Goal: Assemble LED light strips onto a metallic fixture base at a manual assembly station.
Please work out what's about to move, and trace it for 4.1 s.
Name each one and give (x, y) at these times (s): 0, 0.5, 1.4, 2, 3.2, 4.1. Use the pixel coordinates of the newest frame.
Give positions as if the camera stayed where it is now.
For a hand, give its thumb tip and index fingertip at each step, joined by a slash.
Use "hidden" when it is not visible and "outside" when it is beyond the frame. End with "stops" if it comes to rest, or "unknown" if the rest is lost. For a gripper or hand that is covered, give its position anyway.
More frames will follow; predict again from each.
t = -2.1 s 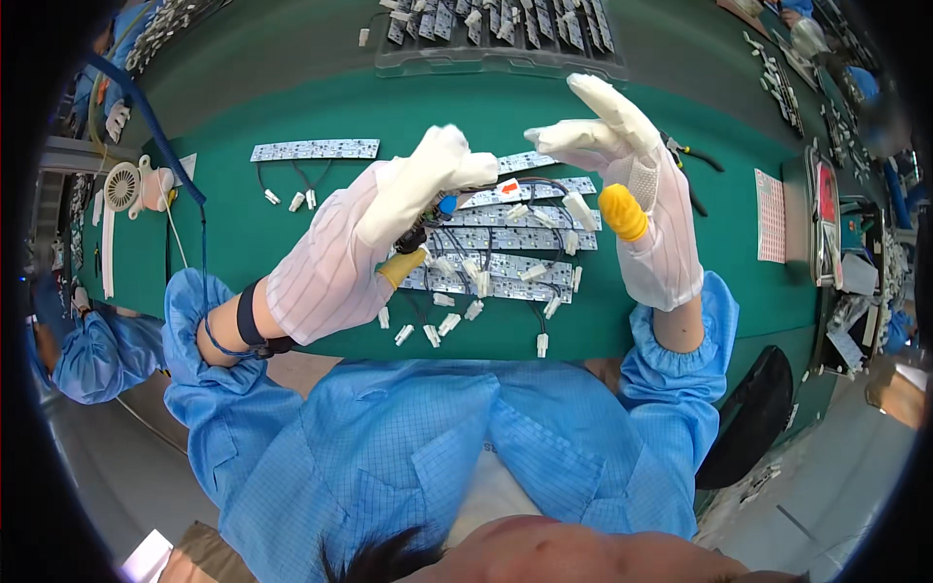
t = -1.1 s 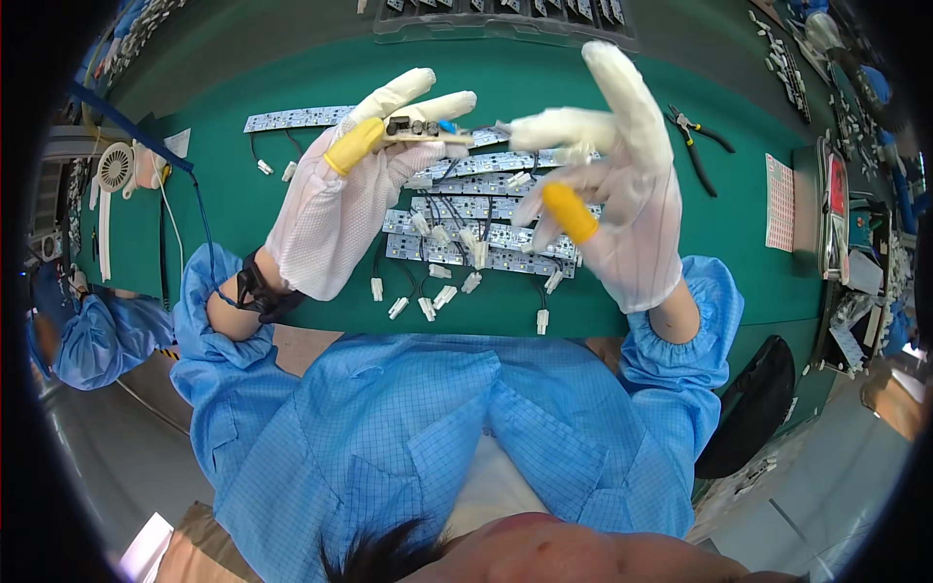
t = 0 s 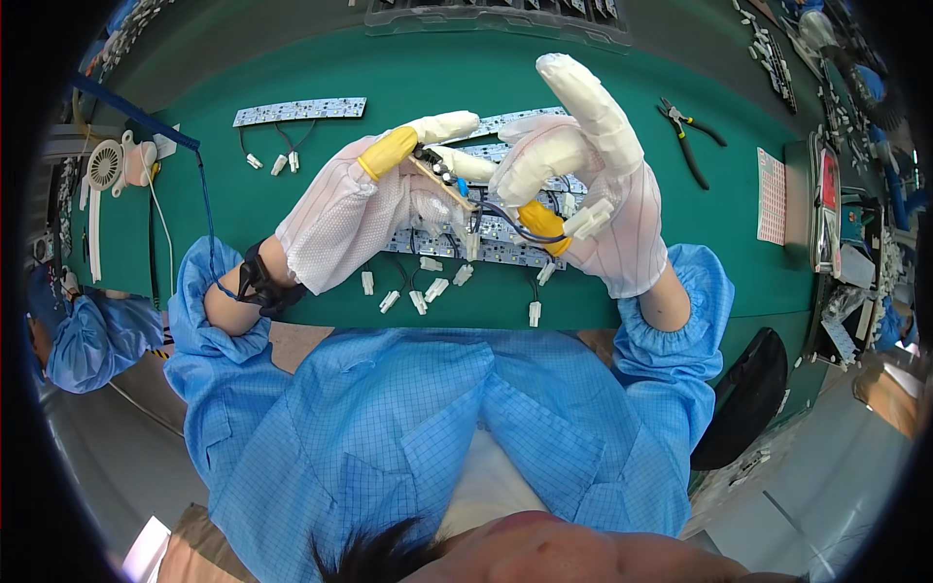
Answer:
short LED circuit board with wire: (443, 176) (410, 144) (350, 140) (364, 141) (458, 161) (447, 172)
left hand: (398, 133)/(460, 131) (350, 132)/(406, 71) (314, 170)/(317, 85) (337, 168)/(335, 83) (429, 188)/(432, 133) (414, 203)/(404, 145)
right hand: (514, 261)/(535, 61) (538, 166)/(581, 41) (773, 168)/(792, 157) (775, 170)/(796, 152) (480, 158)/(477, 129) (479, 202)/(475, 135)

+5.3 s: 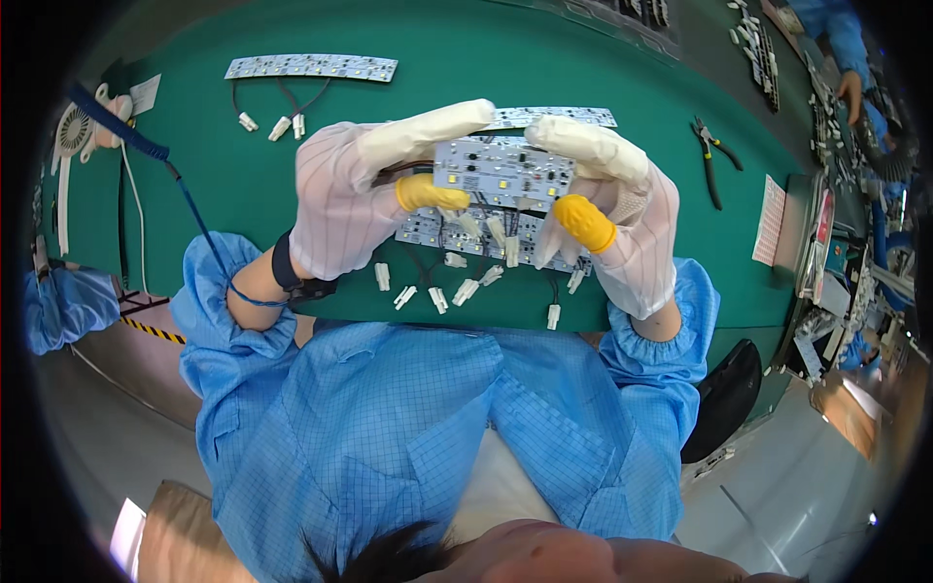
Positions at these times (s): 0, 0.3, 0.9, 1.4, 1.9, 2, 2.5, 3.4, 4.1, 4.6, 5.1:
short LED circuit board with wire: (503, 173) (492, 167) (333, 22) (274, 52) stops
bunch of LED strips: (758, 58) (758, 58) (758, 58) (758, 58) (762, 44) (756, 26) (550, 89) (559, 89) stops
long LED strip with wires: hidden hidden hidden hidden hidden hidden hidden (495, 92) (541, 99) (541, 104) (550, 104)
long LED strip with wires: (525, 117) (525, 117) (525, 117) (525, 117) (548, 149) (548, 150) hidden hidden hidden hidden hidden
left hand: (459, 201)/(464, 126) (444, 183)/(439, 142) (290, 41)/(317, 10) (276, 48)/(291, 7) (472, 156)/(535, 143) (468, 126)/(538, 115) (294, 84)/(317, 27) (372, 47)/(456, 60) (417, 137)/(413, 74) (403, 124)/(390, 63) (375, 92)/(382, 39)
right hand: (550, 208)/(541, 133) (552, 185)/(537, 147) (555, 188)/(537, 115) (718, 48)/(766, 43) (764, 64)/(762, 50) (756, 72)/(755, 49) (621, 141)/(607, 57) (613, 160)/(634, 108) (712, 134)/(665, 86) (712, 147)/(679, 104) (706, 163)/(662, 112)

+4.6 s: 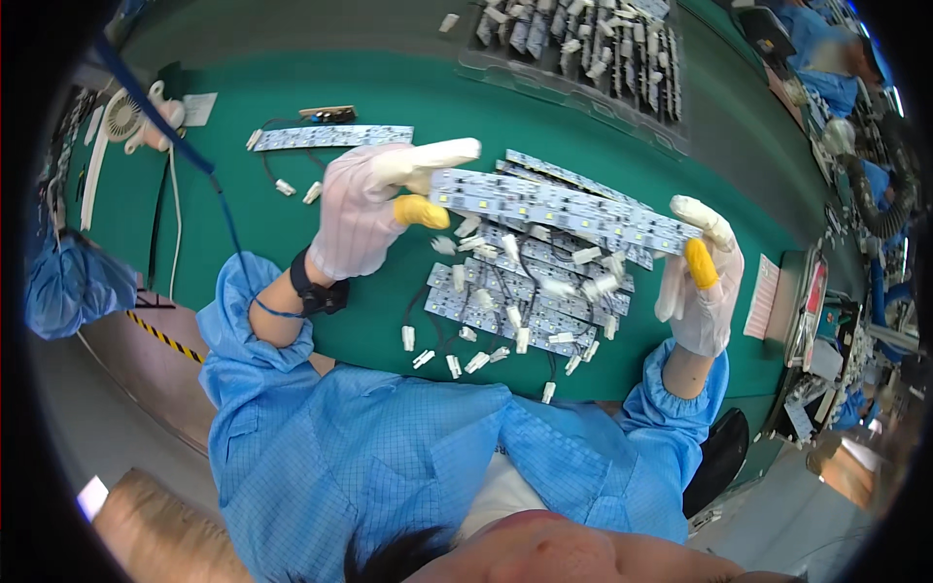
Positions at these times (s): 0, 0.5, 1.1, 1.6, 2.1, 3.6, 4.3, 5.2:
long LED strip with wires: (566, 208) (570, 210) (565, 203) (566, 203) (571, 205) (564, 190) (511, 162) (351, 100)
left hand: (453, 214)/(442, 151) (434, 184)/(436, 126) (430, 194)/(430, 132) (449, 166)/(442, 110) (443, 157)/(440, 115) (429, 166)/(436, 145) (393, 128)/(414, 106) (426, 126)/(463, 75)
right hand: (702, 248)/(679, 207) (694, 263)/(664, 215) (702, 254)/(664, 200) (688, 262)/(669, 209) (682, 268)/(665, 213) (687, 242)/(646, 223) (660, 246)/(644, 176) (642, 229)/(651, 194)

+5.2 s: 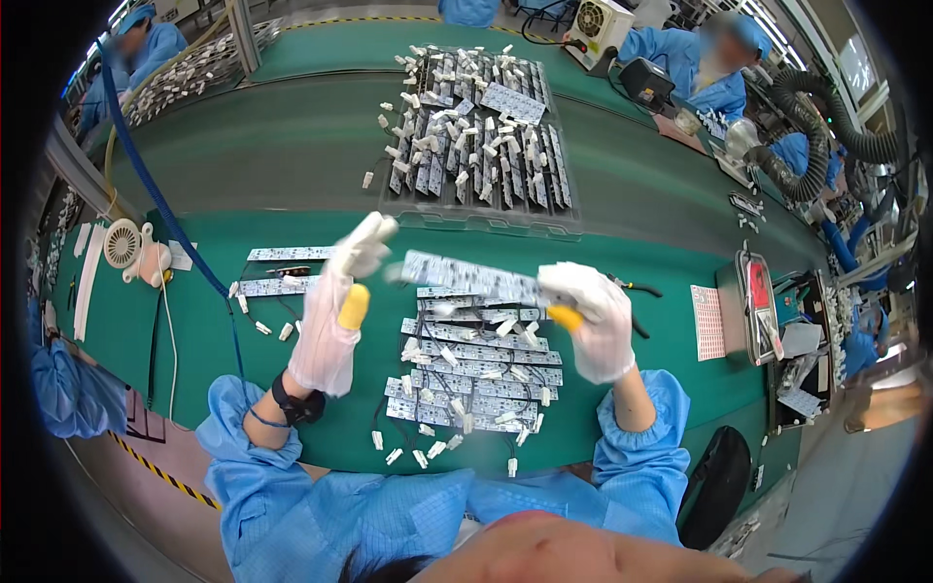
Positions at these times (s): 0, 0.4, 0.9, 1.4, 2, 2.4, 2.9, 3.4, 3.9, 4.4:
long LED strip with wires: (478, 280) (459, 320) (462, 332) stops
left hand: (352, 273)/(376, 229) (396, 312)/(416, 305) (401, 328)/(403, 290) (223, 196)/(203, 131) (246, 188)/(221, 131) (252, 195)/(220, 128) (279, 251)/(223, 118) (439, 320)/(384, 185) (414, 323)/(402, 267) (397, 328)/(399, 296)
right hand: (543, 308)/(538, 279) (512, 342)/(535, 265) (697, 375)/(725, 178) (640, 235)/(657, 140) (592, 235)/(612, 160) (584, 222)/(598, 158) (618, 225)/(635, 142) (568, 263)/(570, 203) (526, 283)/(517, 276) (551, 270)/(537, 237)

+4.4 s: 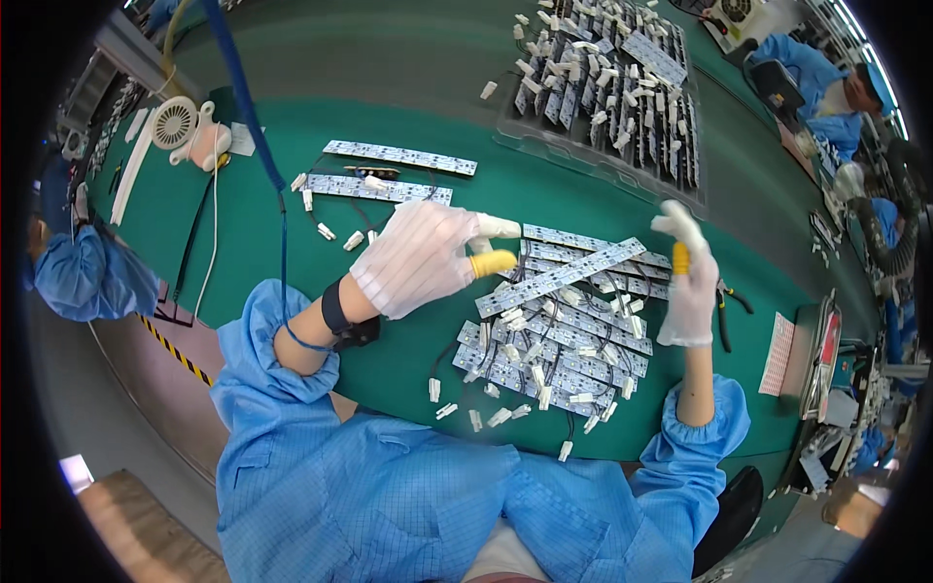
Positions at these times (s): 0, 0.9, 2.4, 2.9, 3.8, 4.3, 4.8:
long LED strip with wires: (561, 277) (579, 247) (539, 120) (593, 265) (582, 268) stops
left hand: (492, 266)/(503, 229) (441, 166)/(457, 127) (380, 151)/(426, 137) (509, 288)/(515, 216) (496, 301)/(506, 223) (489, 287)/(486, 216) (478, 260)/(472, 203)
right hand: (669, 250)/(667, 209) (659, 281)/(656, 256) (638, 279)/(634, 262) (698, 300)/(684, 255) (699, 300)/(696, 266) (706, 303)/(695, 269) (693, 313)/(682, 274)

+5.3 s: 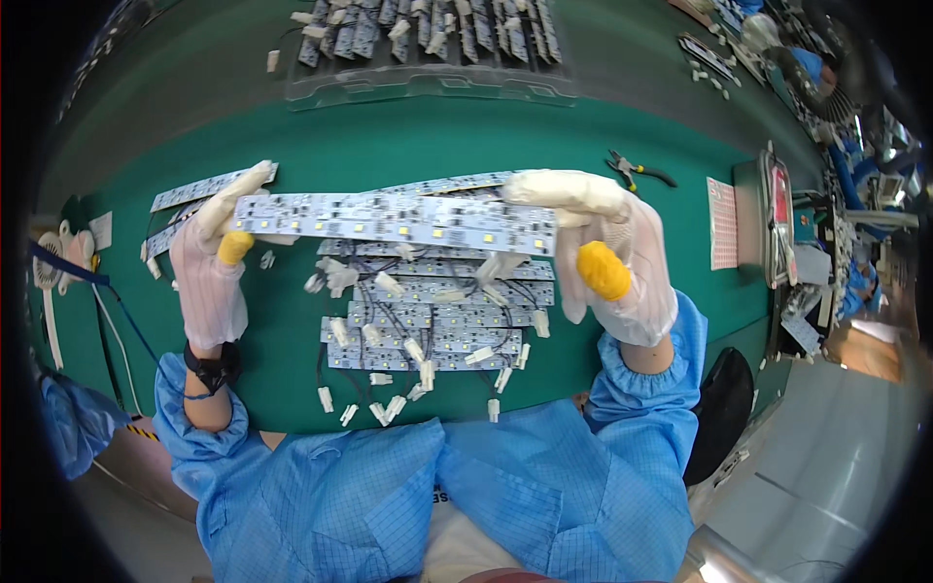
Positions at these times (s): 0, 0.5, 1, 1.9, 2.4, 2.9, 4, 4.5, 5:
long LED strip with wires: (397, 220) (370, 224) (357, 214) (359, 228) (382, 206) (337, 220) (199, 178) stops
long LED strip with wires: hidden hidden hidden hidden hidden hidden (367, 224) (394, 209) (396, 222)
left hand: (249, 231)/(254, 175) (259, 283)/(253, 213) (252, 246)/(257, 162) (249, 306)/(275, 224) (284, 262)/(285, 198) (226, 251)/(285, 171) (209, 221)/(332, 176) (299, 293)/(296, 188) (292, 292)/(277, 197)
right hand: (595, 259)/(517, 186) (554, 210)/(529, 159) (560, 222)/(539, 171) (546, 189)/(521, 149) (573, 202)/(532, 190) (532, 219)/(507, 178) (523, 212)/(522, 181) (550, 191)/(535, 166) (576, 189)/(562, 156)

